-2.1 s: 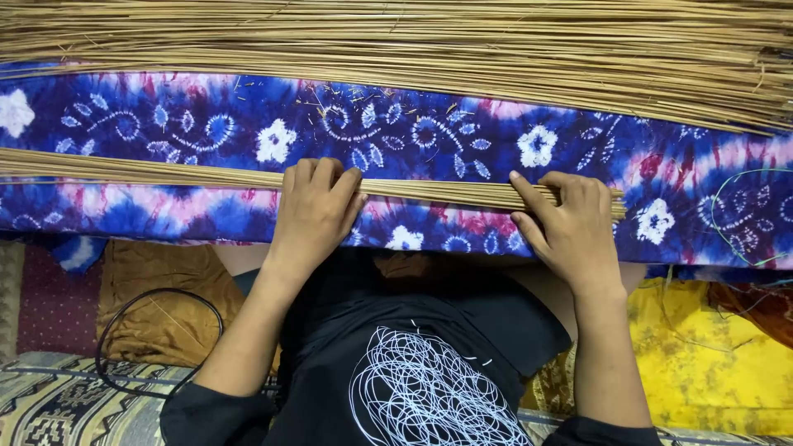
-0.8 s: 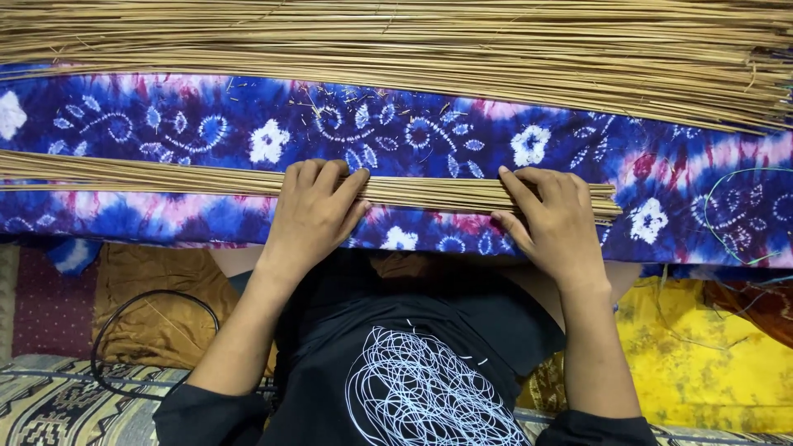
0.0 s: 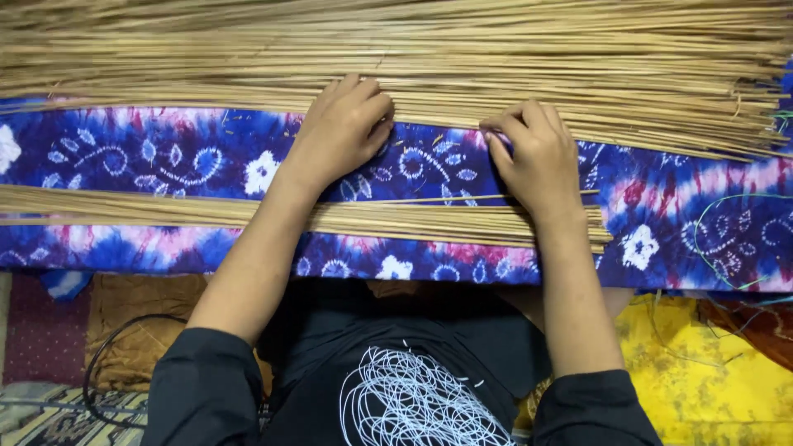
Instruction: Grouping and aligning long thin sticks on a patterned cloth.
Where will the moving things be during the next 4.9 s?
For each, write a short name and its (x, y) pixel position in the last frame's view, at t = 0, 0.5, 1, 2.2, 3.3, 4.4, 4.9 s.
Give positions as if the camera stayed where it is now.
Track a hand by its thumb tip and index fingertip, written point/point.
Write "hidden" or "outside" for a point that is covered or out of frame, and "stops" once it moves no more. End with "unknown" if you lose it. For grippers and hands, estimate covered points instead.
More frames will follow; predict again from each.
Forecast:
single long thin stick: hidden (386, 122) (383, 125) (338, 177) (299, 176) (309, 182) (304, 182)
left hand: (388, 121)/(383, 117) (375, 119)/(370, 114) (386, 118)/(374, 106) (383, 186)/(377, 189) (378, 193)/(368, 204) (442, 190)/(444, 194) (408, 146)/(398, 155)
right hand: (490, 132)/(490, 127) (497, 133)/(492, 132) (504, 123)/(498, 129) (450, 186)/(453, 185) (471, 197)/(470, 190) (459, 190)/(460, 191) (463, 189)/(464, 188)

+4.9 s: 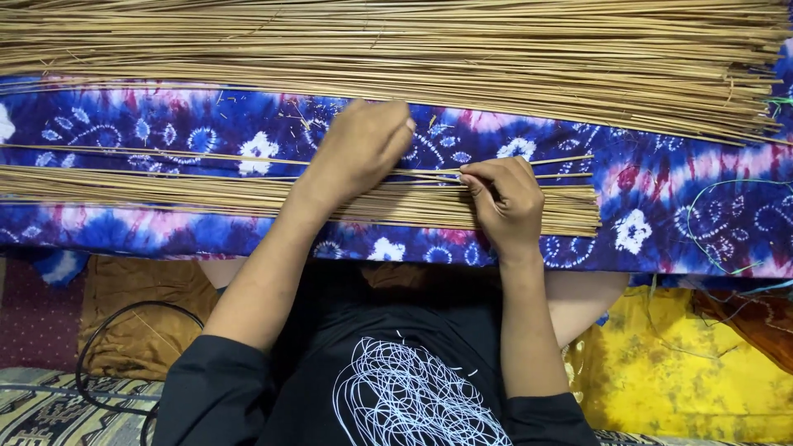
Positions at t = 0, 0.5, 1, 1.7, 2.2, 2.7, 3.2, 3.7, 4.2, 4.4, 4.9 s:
left hand: (407, 127)/(396, 137) (415, 169)/(421, 165) (434, 173)/(422, 183) (439, 177)/(416, 183) (346, 164)/(337, 164) (404, 162)/(390, 169) stops
right hand: (463, 171)/(463, 171) (462, 171)/(464, 171) (462, 174)/(470, 175) (464, 175)/(474, 181) (482, 170)/(490, 178) (473, 173)/(469, 170) (469, 170)/(463, 172) (464, 178)/(461, 172) (461, 176)/(462, 171) (461, 175)/(464, 170) (458, 164)/(457, 161)

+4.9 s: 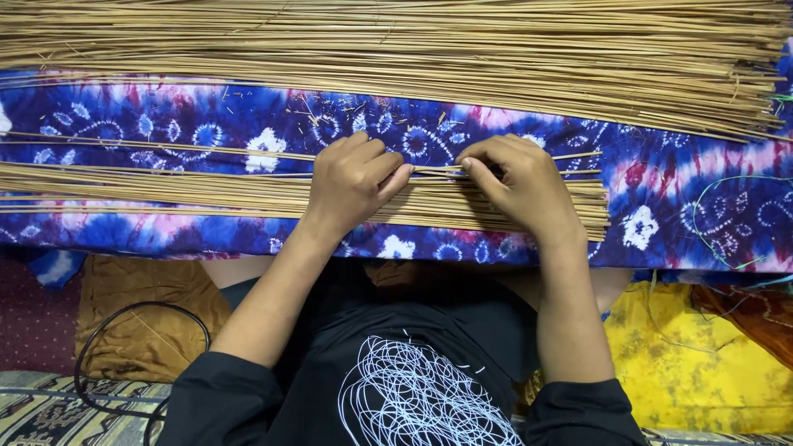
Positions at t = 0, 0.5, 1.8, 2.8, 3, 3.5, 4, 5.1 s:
single long thin stick: (305, 157) (303, 155) (300, 155) (301, 157) (301, 157) (300, 153) (299, 156) (313, 142)
left hand: (408, 160)/(393, 167) (409, 162)/(394, 169) (409, 163)/(394, 167) (409, 162)/(392, 170) (408, 163)/(393, 169) (409, 165)/(393, 170) (409, 164)/(394, 168) (386, 140)/(374, 143)
right hand: (464, 162)/(463, 159) (456, 171)/(460, 169) (474, 173)/(467, 171) (462, 171)/(457, 168) (462, 172)/(460, 170) (457, 173)/(464, 173) (476, 153)/(476, 159) (505, 157)/(490, 151)

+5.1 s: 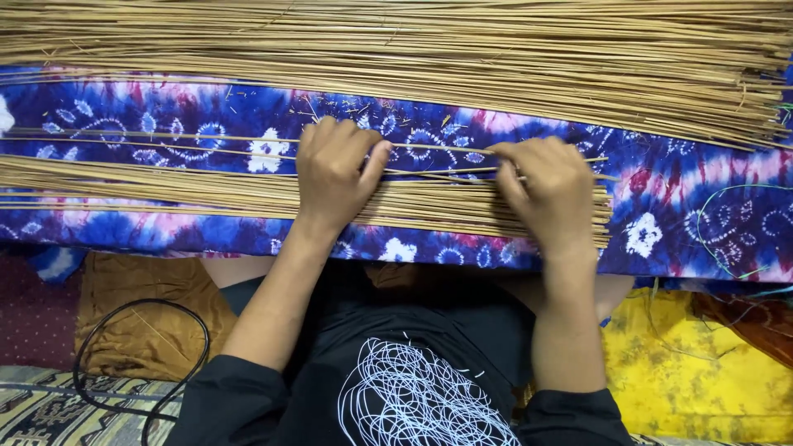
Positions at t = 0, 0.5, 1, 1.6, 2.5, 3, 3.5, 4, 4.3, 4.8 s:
small bundle of thin sticks: (306, 198) (306, 198) (306, 198) (306, 198) (306, 198) (316, 193) (322, 196) stops
single long thin stick: (316, 141) (365, 143) (372, 161) (384, 194) (329, 171) hidden hidden hidden hidden hidden
left hand: (390, 139)/(378, 143) (337, 140)/(327, 145) (326, 156)/(316, 163) (365, 182)/(355, 196) (327, 160)/(316, 162) (318, 172)/(308, 160) (395, 174)/(387, 173) (424, 168)/(424, 155) (427, 147)/(425, 142) (441, 153)/(426, 137)
right hand: (508, 158)/(494, 153) (538, 158)/(528, 155) (507, 175)/(503, 172) (448, 194)/(451, 193) (498, 173)/(491, 170) (495, 198)/(504, 161) (484, 207)/(495, 170) (491, 208)/(494, 189) (487, 213)/(495, 188) (481, 223)/(496, 187)

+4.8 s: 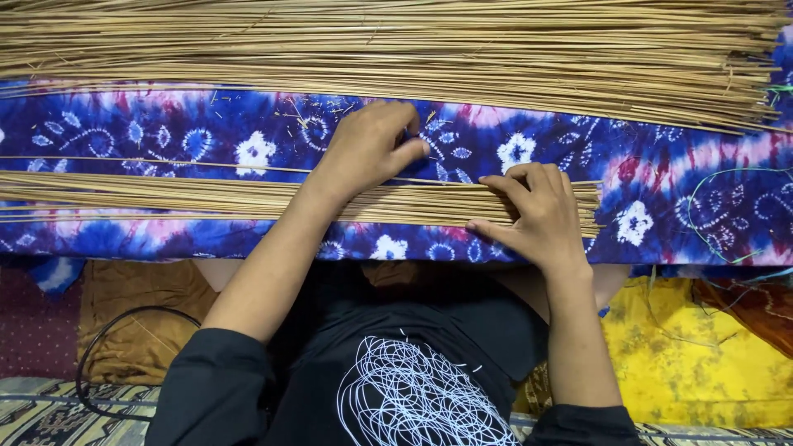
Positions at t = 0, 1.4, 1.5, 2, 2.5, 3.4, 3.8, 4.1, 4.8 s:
small bundle of thin sticks: (301, 201) (301, 201) (301, 201) (301, 201) (302, 200) (296, 194) (297, 190) (304, 198) (296, 185)
left hand: (426, 149)/(410, 134) (419, 144)/(406, 139) (418, 144)/(407, 139) (418, 143)/(407, 138) (419, 143)/(406, 139) (365, 216)/(362, 188) (368, 195)/(356, 191) (361, 216)/(363, 195) (325, 173)/(312, 185)
right hand: (471, 218)/(484, 181) (479, 232)/(492, 211) (479, 230)/(491, 209) (478, 233)/(492, 211) (479, 232)/(491, 209) (474, 227)/(489, 202) (477, 228)/(486, 199) (478, 228)/(489, 206) (513, 195)/(524, 202)

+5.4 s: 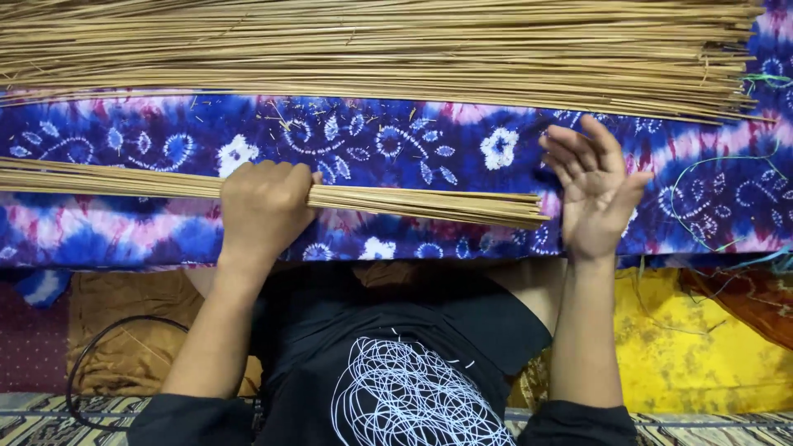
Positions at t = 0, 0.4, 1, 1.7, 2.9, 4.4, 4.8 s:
small bundle of thin sticks: (275, 192) (273, 183) (282, 192) (284, 197) (282, 195) (289, 197) (293, 196)
left hand: (311, 168)/(294, 194) (334, 155)/(322, 186) (294, 199)/(289, 196) (310, 195)/(301, 192) (358, 201)/(306, 201) (338, 206)/(288, 203) (331, 204)/(297, 193)
right hand: (657, 175)/(584, 115) (603, 182)/(568, 148) (625, 160)/(605, 201) (619, 160)/(597, 204) (610, 161)/(584, 200) (489, 207)/(516, 188) (484, 213)/(509, 186)

